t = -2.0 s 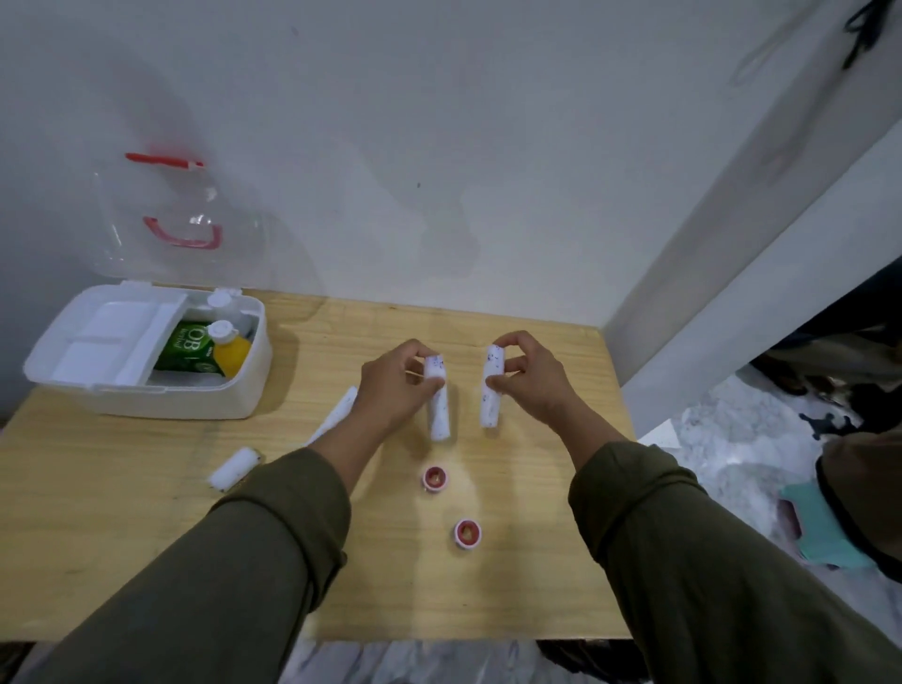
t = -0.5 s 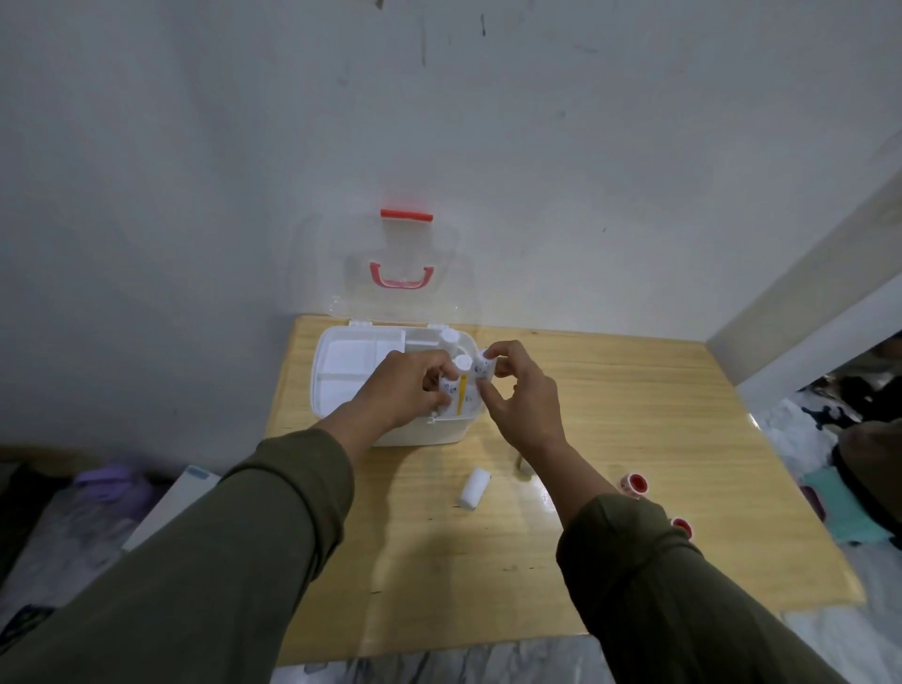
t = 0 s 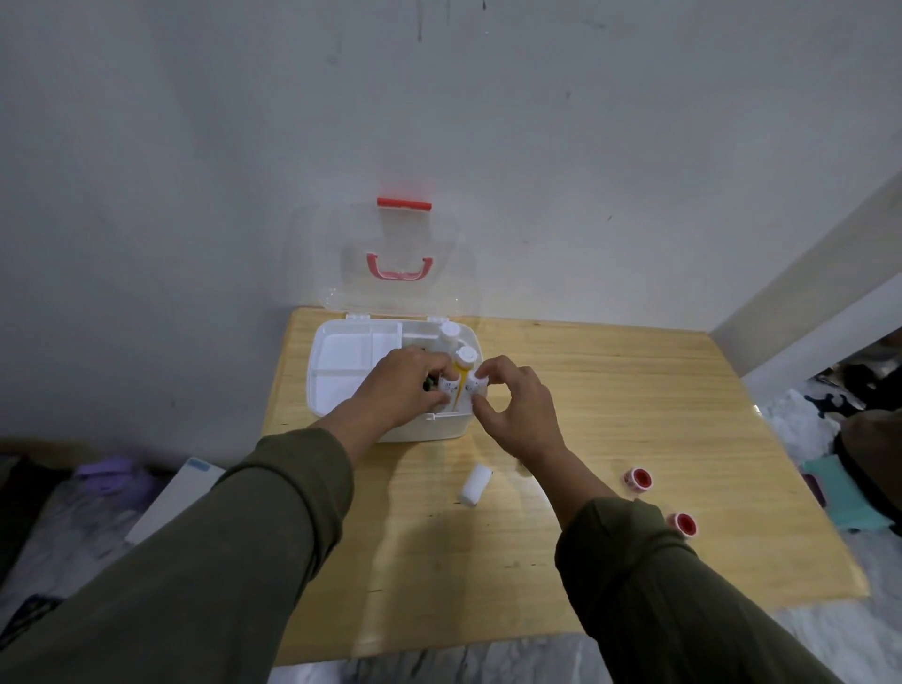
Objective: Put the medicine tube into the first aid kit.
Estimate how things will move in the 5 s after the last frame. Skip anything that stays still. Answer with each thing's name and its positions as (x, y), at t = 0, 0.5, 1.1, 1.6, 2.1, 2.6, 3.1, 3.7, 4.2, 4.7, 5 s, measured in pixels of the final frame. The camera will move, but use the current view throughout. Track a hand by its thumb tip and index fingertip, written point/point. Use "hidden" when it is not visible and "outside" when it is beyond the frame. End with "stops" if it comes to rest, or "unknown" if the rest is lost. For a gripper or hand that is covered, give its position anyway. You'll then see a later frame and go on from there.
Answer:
long white wrapped roll: (535, 433) (535, 433) (535, 433) (535, 433) (539, 434) (549, 424) (550, 356) (397, 352) (386, 356) (385, 372) (387, 376)
short white bandage roll: (476, 484) (476, 484) (476, 484) (476, 484) (478, 484) (475, 466) (438, 397) (317, 382) (328, 386) (336, 400) (341, 400)
left hand: (449, 399)/(455, 381) (446, 399)/(455, 364) (457, 391)/(458, 341) (476, 485)/(481, 423) (503, 494)/(464, 434) (493, 470)/(451, 415) (457, 399)/(436, 346) (333, 389)/(318, 366) (331, 385)/(332, 364) (339, 389)/(340, 374) (351, 381)/(343, 352)
right hand: (472, 396)/(475, 380) (477, 397)/(470, 395) (523, 417)/(527, 378) (529, 470)/(544, 407) (527, 448)/(524, 420) (544, 436)/(538, 426) (534, 372)/(533, 356) (384, 367)/(386, 349) (366, 369)/(368, 354) (379, 369)/(380, 343) (393, 347)/(395, 317)

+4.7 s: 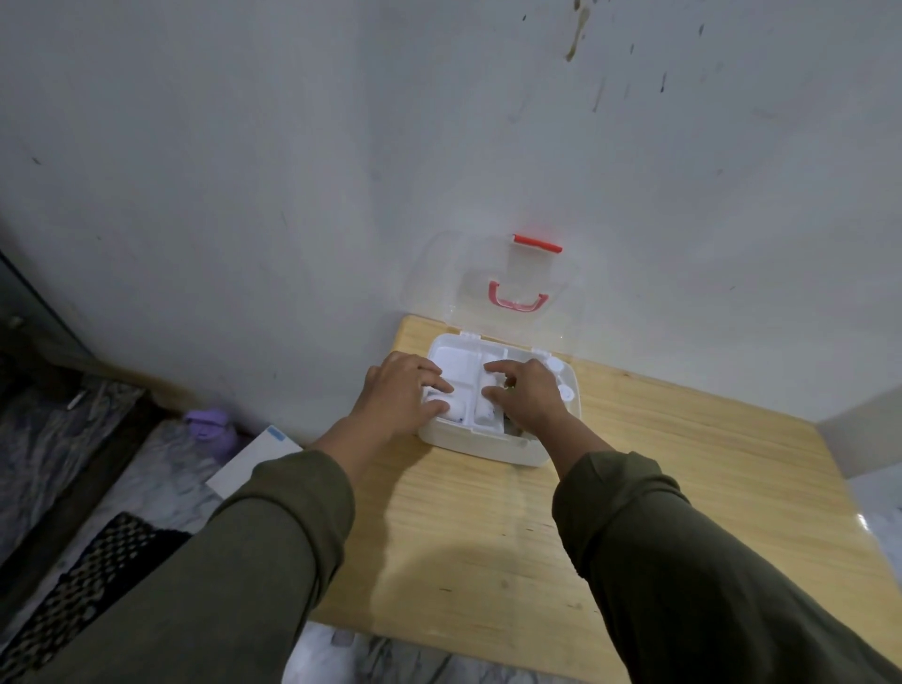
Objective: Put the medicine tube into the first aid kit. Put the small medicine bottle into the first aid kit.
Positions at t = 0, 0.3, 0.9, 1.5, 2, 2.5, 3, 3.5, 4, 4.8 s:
small red and white round container: (728, 561) (728, 561) (728, 561) (716, 556) (711, 555) (701, 492) (521, 350) (450, 343) (446, 346) (445, 350)
small red and white round container: hidden hidden (791, 635) (781, 625) (776, 618) (782, 546) (605, 398) (482, 358) (465, 359) (457, 368)
left hand: (449, 396)/(450, 383) (463, 392)/(459, 365) (717, 523)/(715, 478) (730, 582)/(714, 526) (729, 576)/(716, 537) (716, 513)/(706, 471) (528, 367)/(526, 332) (454, 353)/(460, 326) (451, 351)/(460, 330) (449, 351)/(454, 332)
right hand: (483, 386)/(486, 363) (504, 370)/(509, 343) (768, 538)/(785, 509) (764, 633)/(770, 595) (755, 623)/(760, 593) (753, 547)/(760, 522) (586, 406)/(597, 382) (475, 365)/(489, 347) (459, 365)/(472, 347) (459, 372)/(472, 351)

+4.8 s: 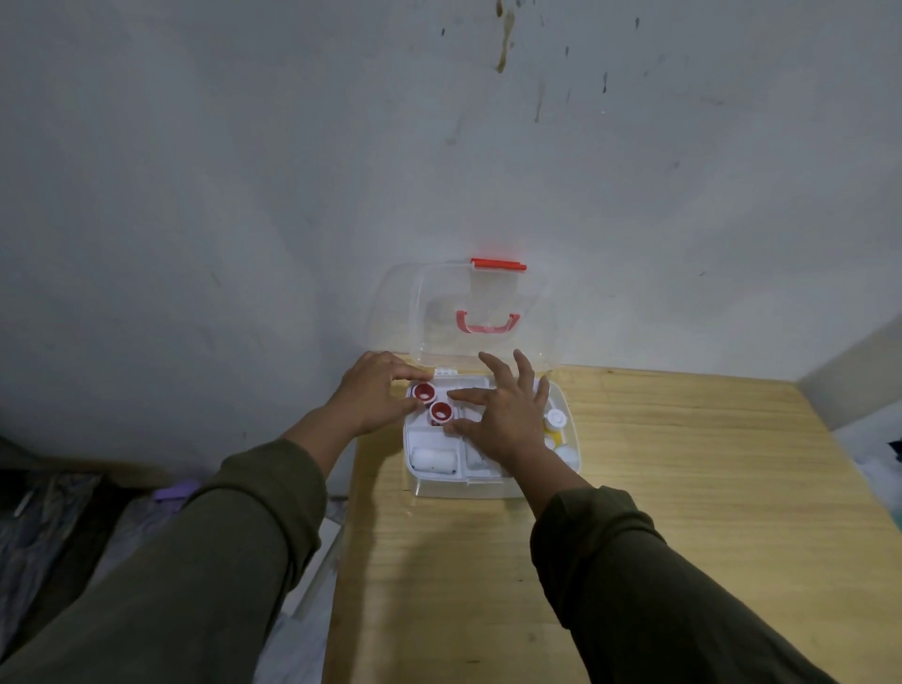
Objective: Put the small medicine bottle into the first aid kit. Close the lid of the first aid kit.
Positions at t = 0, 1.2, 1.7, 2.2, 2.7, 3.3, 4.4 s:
clear first aid kit lid with red handle: (483, 317) (488, 315) (499, 342) (498, 424) (497, 429) (494, 432) (483, 382)
left hand: (428, 395)/(428, 371) (432, 267)/(422, 261) (446, 341)/(418, 312) (463, 445)/(408, 412) (465, 467)/(434, 415) (466, 489)/(440, 421) (448, 419)/(432, 370)
right hand: (443, 417)/(451, 389) (526, 300)/(560, 265) (547, 375)/(576, 330) (536, 498)/(577, 422) (528, 507)/(536, 444) (496, 496)/(516, 424) (497, 430)/(512, 368)

